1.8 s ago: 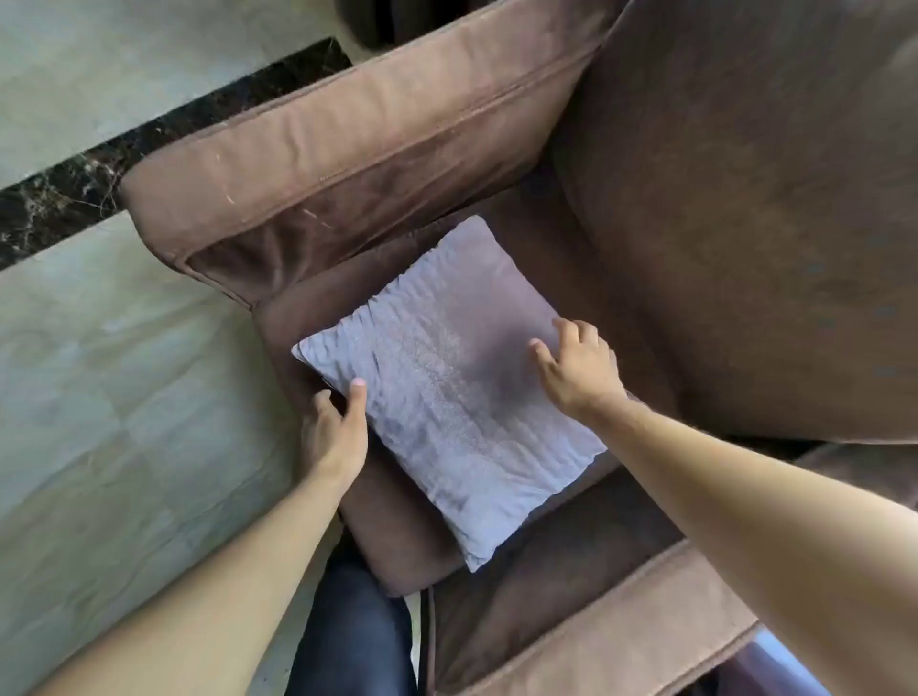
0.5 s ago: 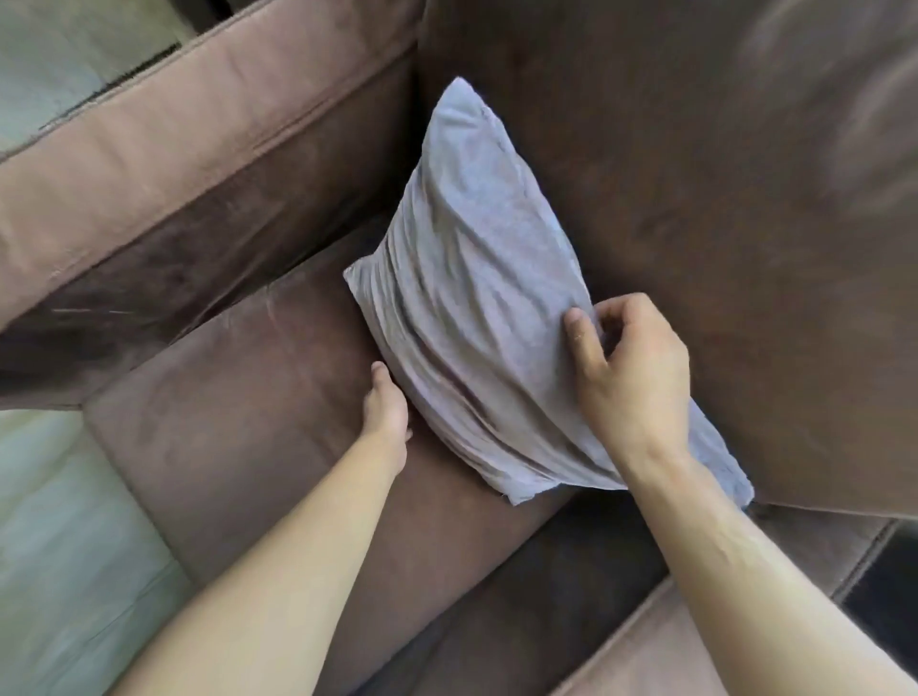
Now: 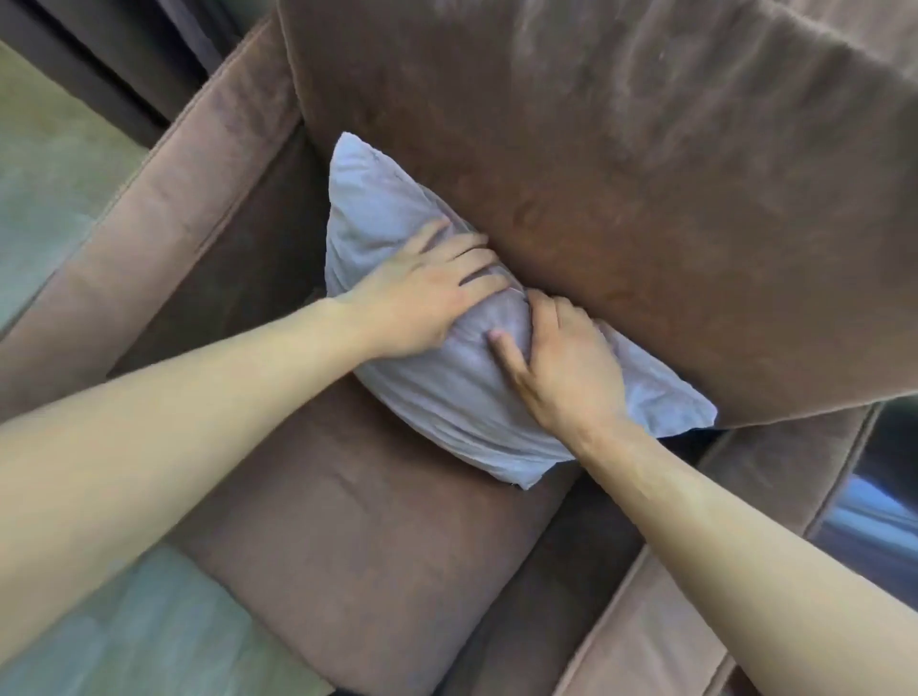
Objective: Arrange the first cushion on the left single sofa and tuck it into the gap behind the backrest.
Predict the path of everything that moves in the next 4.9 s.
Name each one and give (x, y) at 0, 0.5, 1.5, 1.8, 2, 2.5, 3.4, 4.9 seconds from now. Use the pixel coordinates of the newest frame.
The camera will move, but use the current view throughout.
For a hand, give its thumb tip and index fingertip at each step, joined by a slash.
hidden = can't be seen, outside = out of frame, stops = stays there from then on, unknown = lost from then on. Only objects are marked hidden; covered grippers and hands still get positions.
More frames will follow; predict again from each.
wrinkled grey cushion: (466, 344) (495, 351) (453, 322) (442, 315) (447, 314) (481, 336) (437, 337) (446, 331)
left hand: (449, 304)/(494, 276) (320, 187)/(348, 175) unknown
right hand: (494, 329)/(528, 297) (667, 419)/(672, 424) unknown

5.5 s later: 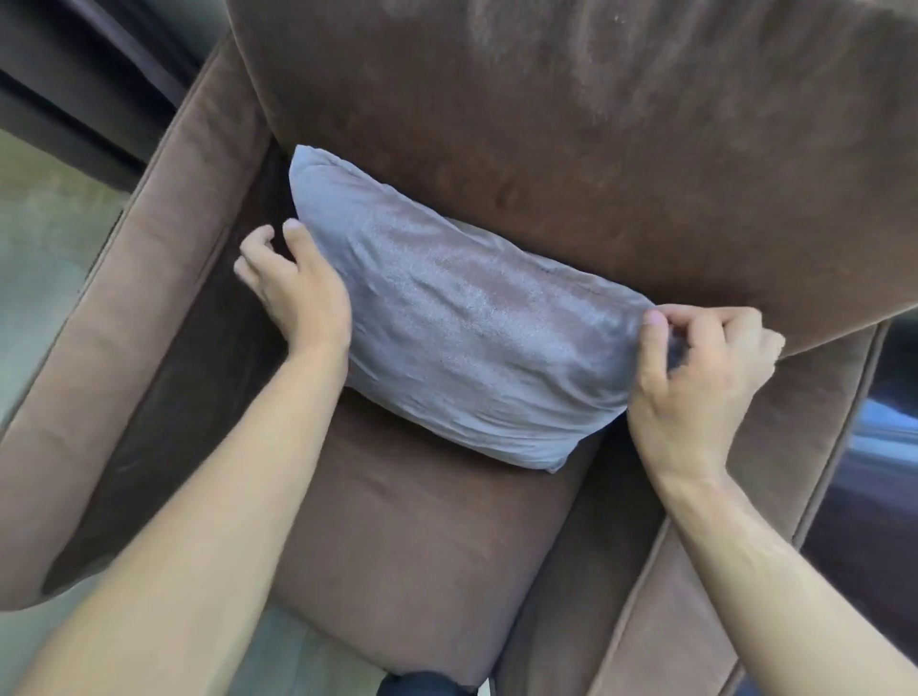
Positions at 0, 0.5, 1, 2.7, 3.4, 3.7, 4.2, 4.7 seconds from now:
wrinkled grey cushion: (466, 330) (468, 320) (476, 325) (483, 324) (454, 334) (449, 329) (426, 328) (490, 346)
left hand: (297, 247)/(291, 255) (395, 374)/(394, 379) (342, 252)/(308, 260) (485, 302)/(453, 277) (336, 391)/(341, 383) (336, 383)/(338, 380) (451, 317)/(443, 263) (380, 255)/(323, 222)
right hand: (638, 319)/(631, 331) (608, 425)/(596, 432) (713, 348)/(690, 326) (483, 462)/(472, 464) (399, 266)/(410, 213) (406, 213)/(414, 208) (484, 339)/(482, 276) (633, 419)/(624, 350)

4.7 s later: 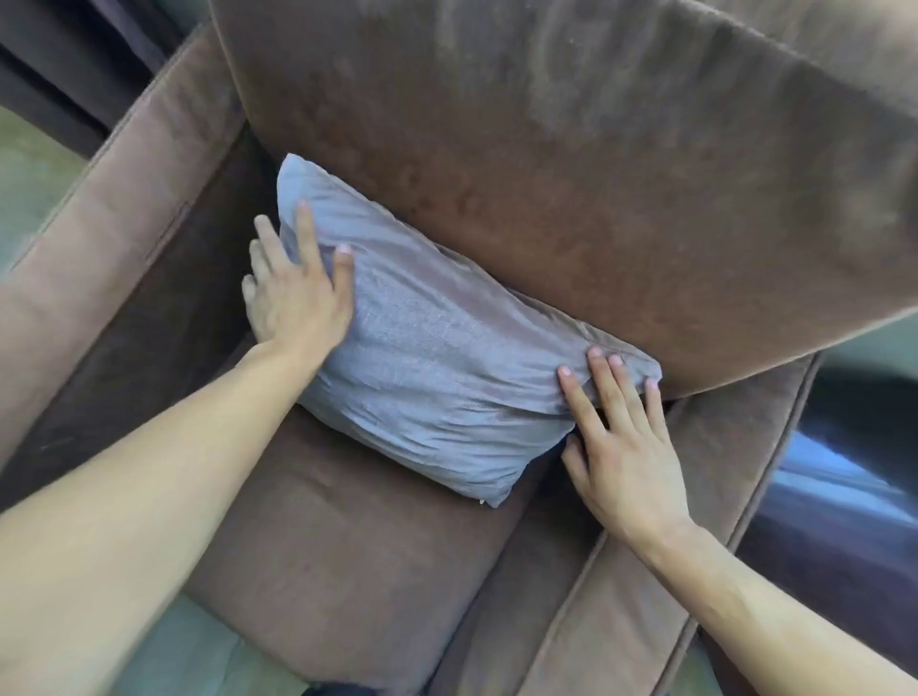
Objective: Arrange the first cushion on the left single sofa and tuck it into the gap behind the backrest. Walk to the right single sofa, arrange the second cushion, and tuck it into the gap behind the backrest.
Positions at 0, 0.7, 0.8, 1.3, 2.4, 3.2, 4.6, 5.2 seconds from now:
wrinkled grey cushion: (445, 352) (448, 403) (448, 403) hidden hidden hidden hidden hidden
left hand: (342, 249)/(288, 210) outside/(630, 614) outside outside outside outside outside outside
right hand: (578, 437)/(574, 368) outside/(777, 636) outside outside outside outside outside outside

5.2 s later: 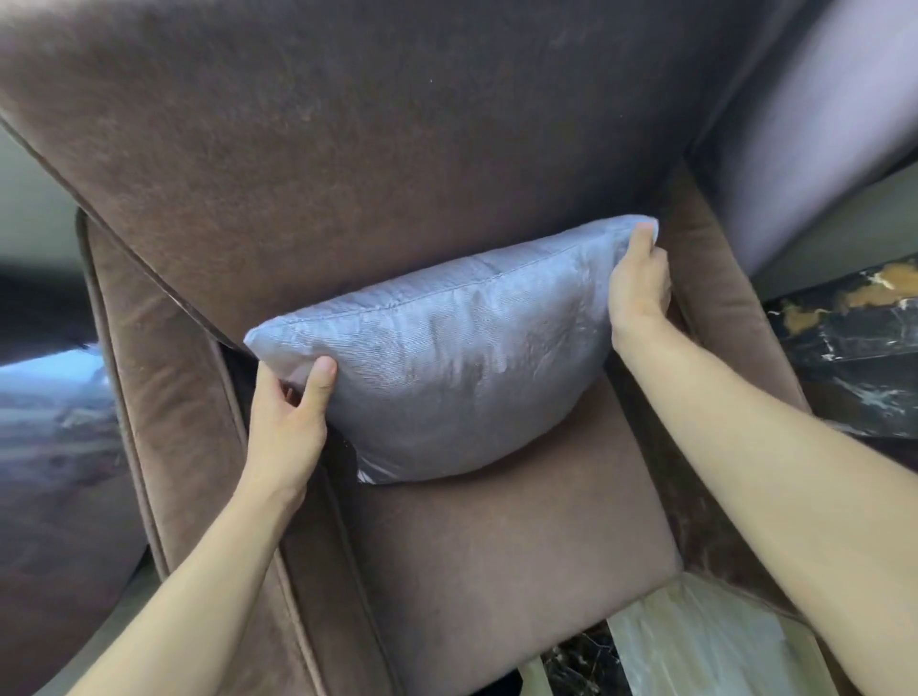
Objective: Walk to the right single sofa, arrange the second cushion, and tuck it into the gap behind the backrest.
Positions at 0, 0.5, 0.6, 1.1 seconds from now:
smooth plump grey cushion: (459, 359) (478, 344) (461, 357) (451, 353)
left hand: (325, 350)/(308, 331) (285, 325)/(285, 353) (282, 322)/(285, 354) (278, 311)/(279, 350)
right hand: (648, 219)/(638, 241) (343, 331)/(343, 303) (427, 300)/(427, 274) (590, 198)/(598, 231)

